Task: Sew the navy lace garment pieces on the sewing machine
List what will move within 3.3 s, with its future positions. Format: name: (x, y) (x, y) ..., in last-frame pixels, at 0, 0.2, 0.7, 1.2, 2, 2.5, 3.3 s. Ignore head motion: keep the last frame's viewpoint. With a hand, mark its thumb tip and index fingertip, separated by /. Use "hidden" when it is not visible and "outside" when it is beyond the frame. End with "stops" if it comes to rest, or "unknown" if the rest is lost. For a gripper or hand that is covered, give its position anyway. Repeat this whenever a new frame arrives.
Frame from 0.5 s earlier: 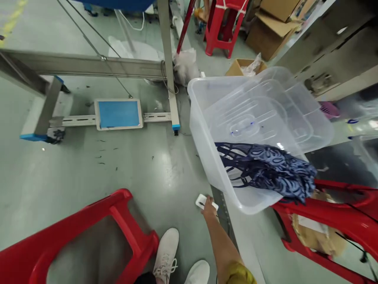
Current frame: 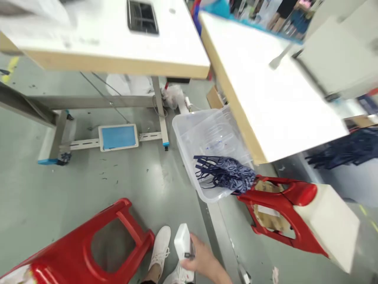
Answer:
white power bank: (183, 242) (196, 283) hidden hidden hidden hidden hidden
short black charging cable: (190, 254) outside hidden hidden hidden hidden hidden
right hand: (183, 267)/(185, 239) outside/(191, 282) unknown

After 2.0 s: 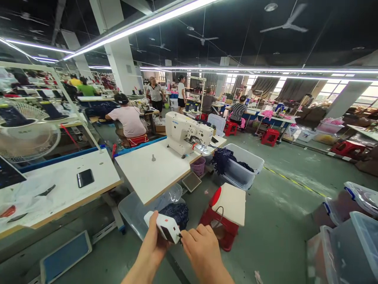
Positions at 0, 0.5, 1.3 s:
white power bank: (164, 226) (174, 215) (182, 185)
short black charging cable: (181, 236) (195, 230) hidden
left hand: (162, 212)/(163, 220) (174, 206)/(174, 215) (176, 184)/(178, 182)
right hand: (186, 233)/(184, 235) (199, 230)/(195, 231) (193, 200)/(192, 205)

